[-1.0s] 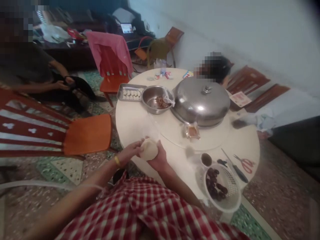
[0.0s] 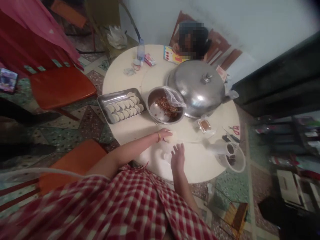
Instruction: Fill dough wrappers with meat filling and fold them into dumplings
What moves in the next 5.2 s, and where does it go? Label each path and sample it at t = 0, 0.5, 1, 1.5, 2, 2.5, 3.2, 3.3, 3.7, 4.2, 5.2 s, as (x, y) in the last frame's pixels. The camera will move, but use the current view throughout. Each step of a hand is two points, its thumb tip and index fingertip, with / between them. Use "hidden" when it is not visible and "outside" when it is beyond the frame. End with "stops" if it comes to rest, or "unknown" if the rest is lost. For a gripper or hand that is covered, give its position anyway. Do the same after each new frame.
stack of round dough wrappers: (168, 146) (159, 145) (162, 143) (159, 143) (160, 141) (160, 137) (158, 135) (158, 136) (138, 137) (136, 139) (136, 138)
right hand: (181, 146)/(182, 142) (163, 139)/(170, 138) (162, 142)/(167, 139) (165, 144)/(169, 142) (167, 146)/(167, 144) (171, 144)/(172, 140) (164, 140)/(164, 136) (164, 140)/(164, 136) (146, 141)/(144, 137) (142, 140)/(141, 137) (143, 139)/(143, 137)

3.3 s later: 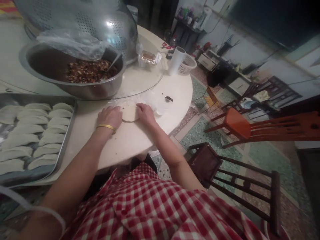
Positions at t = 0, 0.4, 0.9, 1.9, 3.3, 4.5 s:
stack of round dough wrappers: (130, 113) (114, 138) (114, 143) stops
left hand: (120, 112)/(120, 111) (100, 140)/(101, 138) (113, 137)/(111, 131) (113, 136)/(114, 132) (111, 140)/(112, 137) (113, 134)/(113, 133)
right hand: (139, 108)/(134, 106) (125, 129)/(119, 129) (120, 135)/(116, 134) (121, 134)/(117, 132) (119, 136)/(116, 136) (119, 136)/(114, 134)

